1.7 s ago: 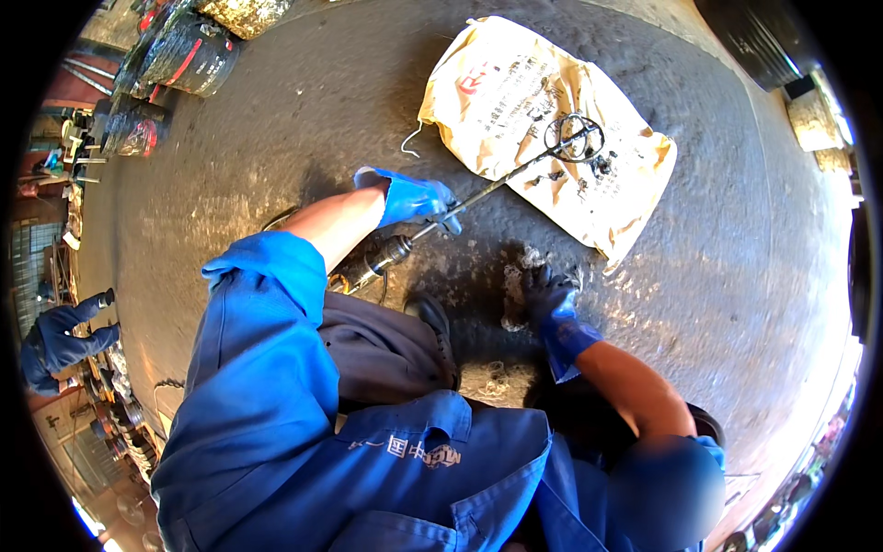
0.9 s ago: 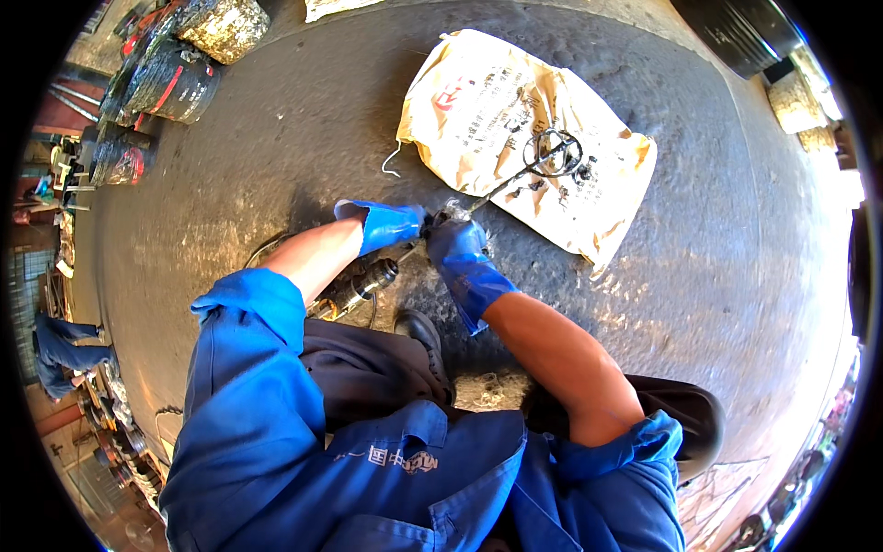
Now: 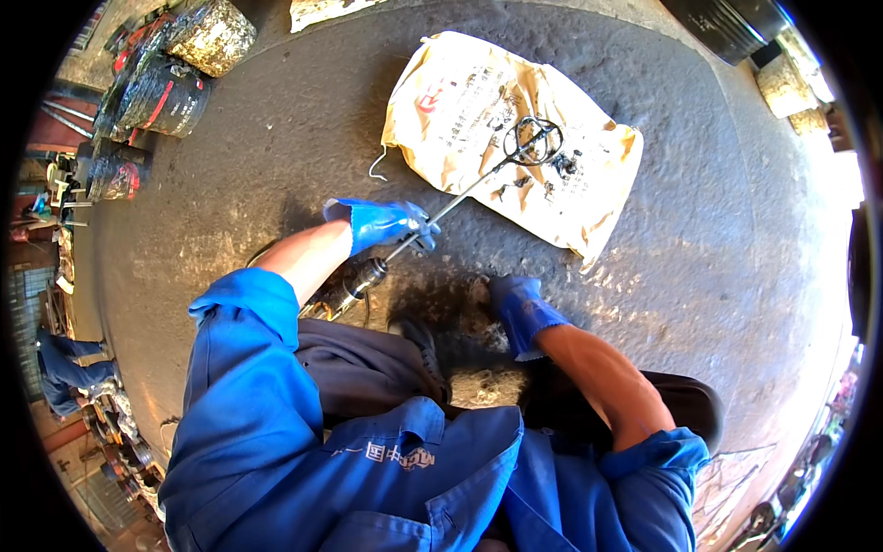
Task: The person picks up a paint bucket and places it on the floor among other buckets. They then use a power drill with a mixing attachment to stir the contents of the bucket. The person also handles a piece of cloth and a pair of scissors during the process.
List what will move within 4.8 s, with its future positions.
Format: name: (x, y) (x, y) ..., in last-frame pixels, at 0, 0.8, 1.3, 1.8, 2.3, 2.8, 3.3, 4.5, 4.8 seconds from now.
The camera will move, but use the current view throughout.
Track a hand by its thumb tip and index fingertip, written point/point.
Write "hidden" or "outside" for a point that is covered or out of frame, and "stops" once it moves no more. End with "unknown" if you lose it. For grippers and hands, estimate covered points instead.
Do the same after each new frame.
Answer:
power drill with mixing paddle: (375, 269) (362, 292) stops
dirty rag: (486, 297) (514, 330) (508, 283) (507, 277) (512, 276) (509, 281) (513, 288) hidden hidden
left hand: (422, 233)/(432, 233) (449, 155)/(465, 173) (479, 287)/(483, 281) (503, 263)/(497, 250) (477, 213)/(463, 202) (376, 202)/(368, 202) (384, 167)/(376, 160) (178, 501)/(186, 506) (154, 481)/(172, 479)
right hand: (493, 302)/(500, 296) (519, 309)/(523, 307) (523, 282)/(529, 276) (522, 263)/(525, 259) (538, 271)/(539, 268) (543, 285)/(545, 281) (555, 298)/(564, 282) (738, 338)/(729, 364) (618, 219)/(634, 258)

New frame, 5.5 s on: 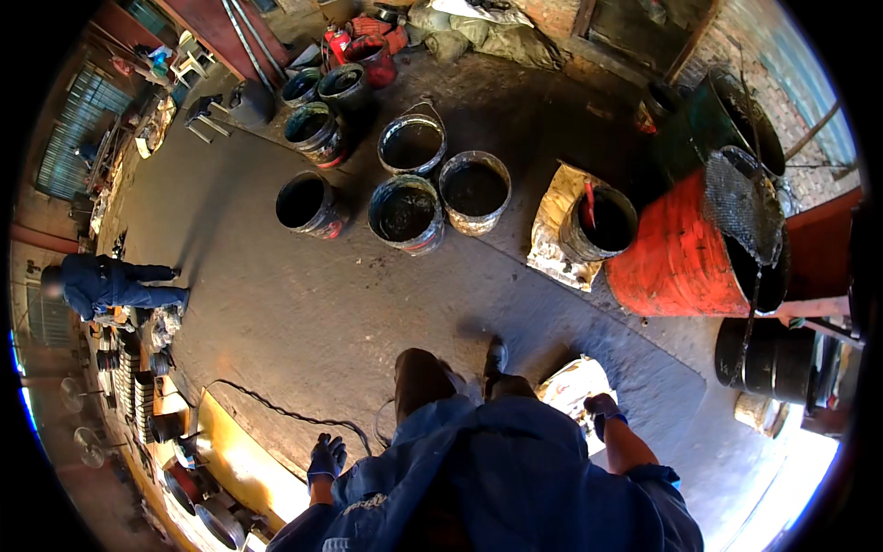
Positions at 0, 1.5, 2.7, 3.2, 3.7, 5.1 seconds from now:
left hand: (324, 434)/(332, 433) (293, 364)/(300, 369) (259, 313)/(266, 317) (265, 335)/(272, 341) (246, 307)/(254, 314) (234, 293)/(241, 299)
right hand: (585, 403)/(591, 411) (561, 347)/(552, 354) (506, 341)/(503, 348) (514, 356)/(511, 359) (484, 371)/(484, 379) (446, 363)/(448, 369)

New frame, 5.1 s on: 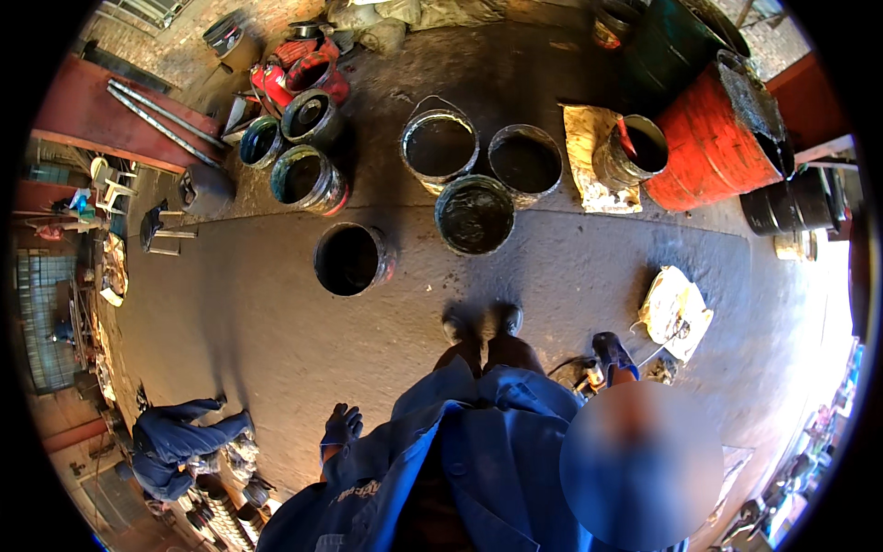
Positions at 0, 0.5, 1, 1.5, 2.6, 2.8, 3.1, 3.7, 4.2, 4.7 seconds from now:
left hand: (341, 403)/(347, 402) (350, 399)/(357, 399) (363, 426)/(370, 425) (358, 435)/(368, 435) (407, 390)/(412, 391) (425, 314)/(428, 316) (446, 276)/(447, 264) (436, 269)/(434, 253) (423, 335)/(420, 329) (409, 289)/(408, 278)
right hand: (596, 341)/(596, 345) (603, 344)/(602, 345) (606, 329)/(604, 335) (598, 314)/(599, 316) (579, 269)/(571, 266) (595, 288)/(588, 287) (633, 301)/(625, 299) (627, 317)/(618, 313) (577, 233)/(567, 227) (604, 298)/(604, 285)

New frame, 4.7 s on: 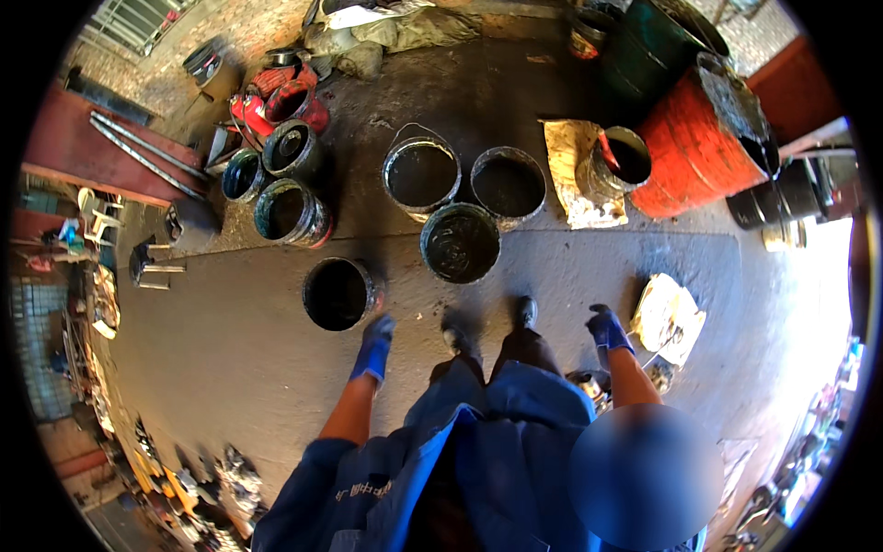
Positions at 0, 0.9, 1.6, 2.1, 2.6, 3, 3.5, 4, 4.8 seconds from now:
left hand: (397, 326)/(396, 315) (364, 262)/(370, 269) (343, 286)/(347, 293) (361, 324)/(368, 317) (459, 338)/(466, 319) (481, 304)/(491, 268) (482, 293)/(485, 289) (422, 313)/(423, 308) (279, 427)/(284, 430)
right hand: (591, 324)/(590, 310) (494, 425)/(497, 423) (424, 465)/(425, 465) (428, 490)/(431, 485) (444, 509)/(441, 506) (452, 511)/(448, 507) (455, 513)/(452, 510) (461, 501)/(459, 497) (484, 499)/(482, 495)

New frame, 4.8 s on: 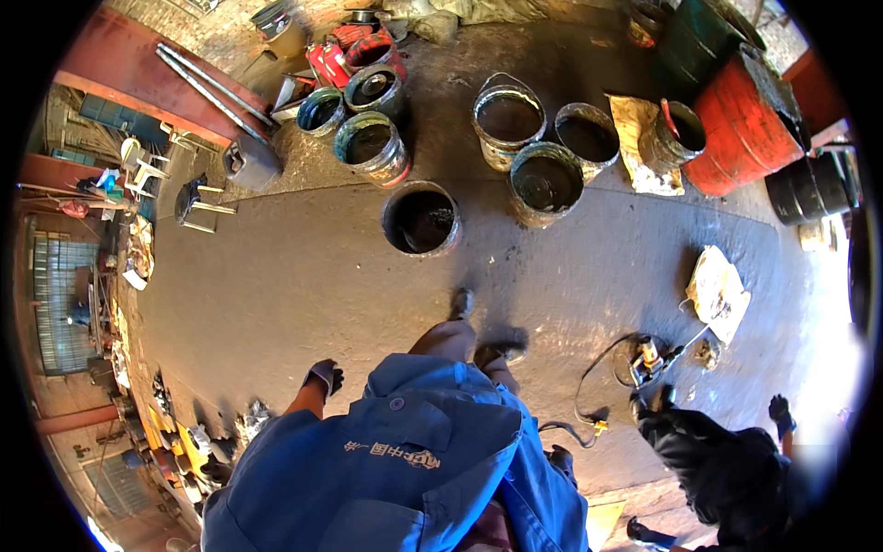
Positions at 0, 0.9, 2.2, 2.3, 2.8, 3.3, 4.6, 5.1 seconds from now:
left hand: (335, 356)/(339, 360) (294, 292)/(299, 292) (364, 249)/(364, 253) (373, 234)/(378, 237) (402, 219)/(406, 221) (388, 232)/(393, 233) (396, 218)/(405, 226) (395, 223)/(395, 228)
right hand: (548, 452)/(545, 448) (546, 391)/(546, 385) (524, 439)/(518, 436) (514, 440)/(509, 435) (471, 448)/(465, 449) (480, 448)/(474, 450) (456, 443)/(448, 444) (462, 441)/(455, 442)

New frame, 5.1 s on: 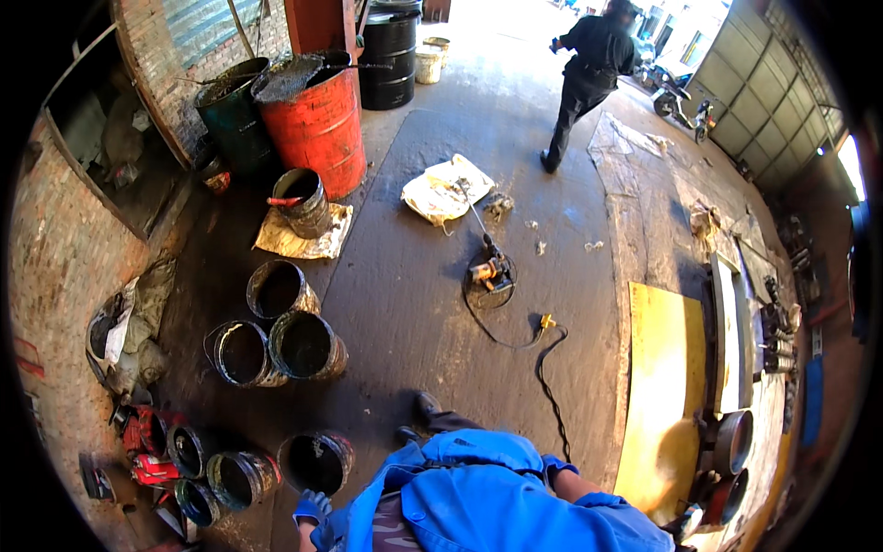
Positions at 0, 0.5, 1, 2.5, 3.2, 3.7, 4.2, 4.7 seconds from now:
left hand: (313, 489)/(317, 491) (311, 484)/(313, 497) (336, 502)/(337, 499) (335, 496)/(333, 496) (345, 464)/(343, 464) (370, 492)/(375, 491) (464, 471)/(465, 473) (503, 494)/(503, 496)
right hand: (531, 466)/(533, 472) (533, 459)/(532, 466) (541, 446)/(540, 453) (554, 410)/(555, 415) (514, 307)/(511, 308) (413, 266)/(409, 263) (375, 286)/(376, 289) (325, 306)/(331, 316)

